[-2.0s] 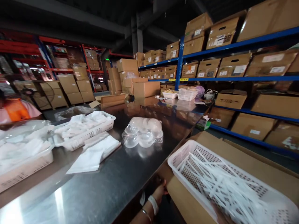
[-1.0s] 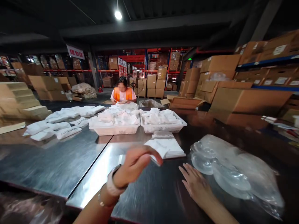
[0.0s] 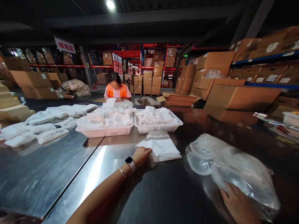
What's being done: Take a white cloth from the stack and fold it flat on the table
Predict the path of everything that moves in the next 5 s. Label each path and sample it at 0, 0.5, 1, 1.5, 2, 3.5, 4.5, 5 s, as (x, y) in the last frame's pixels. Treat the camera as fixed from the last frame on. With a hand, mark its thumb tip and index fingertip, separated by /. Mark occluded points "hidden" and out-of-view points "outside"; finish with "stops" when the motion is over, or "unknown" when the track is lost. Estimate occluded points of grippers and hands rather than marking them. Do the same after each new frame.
white cloth pouch: (160, 147) (167, 149) (168, 147) (164, 142) (163, 141) (143, 201) (150, 210) (145, 217)
clear round plastic lid: hidden hidden hidden hidden hidden (222, 187) (184, 176) outside
left hand: (149, 154)/(153, 151) (167, 152)/(165, 152) (166, 151)/(163, 150) (160, 141)/(161, 142) (161, 139)/(162, 140) (136, 188)/(141, 182) (145, 208)/(153, 192) (147, 212)/(149, 209)
right hand: (221, 189)/(218, 182) (217, 187)/(218, 179) (203, 189)/(196, 181) (171, 150)/(176, 143) (168, 149)/(171, 138) (230, 179)/(221, 176) (181, 188)/(178, 177) outside

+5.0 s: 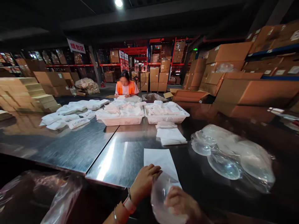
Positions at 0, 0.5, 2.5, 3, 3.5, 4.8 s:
white cloth pouch: (161, 169) (166, 178) (169, 165) stops
left hand: (159, 176)/(161, 175) (166, 190)/(169, 186) (158, 176)/(153, 166) (160, 175)/(155, 163) (159, 174)/(150, 159) (161, 176)/(152, 161)
right hand: (174, 213)/(173, 214) (178, 203)/(172, 204) (160, 177)/(156, 179) (161, 180)/(159, 184) (162, 179)/(159, 182) (164, 183)/(160, 186)

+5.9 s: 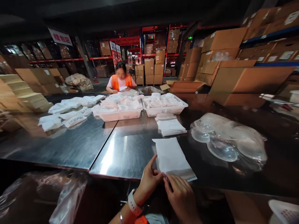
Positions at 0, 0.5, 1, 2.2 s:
white cloth pouch: (173, 159) (173, 160) (170, 166) (172, 171)
left hand: (167, 173)/(156, 155) (165, 172)/(156, 156) (155, 177)/(157, 168) (163, 181)/(173, 179)

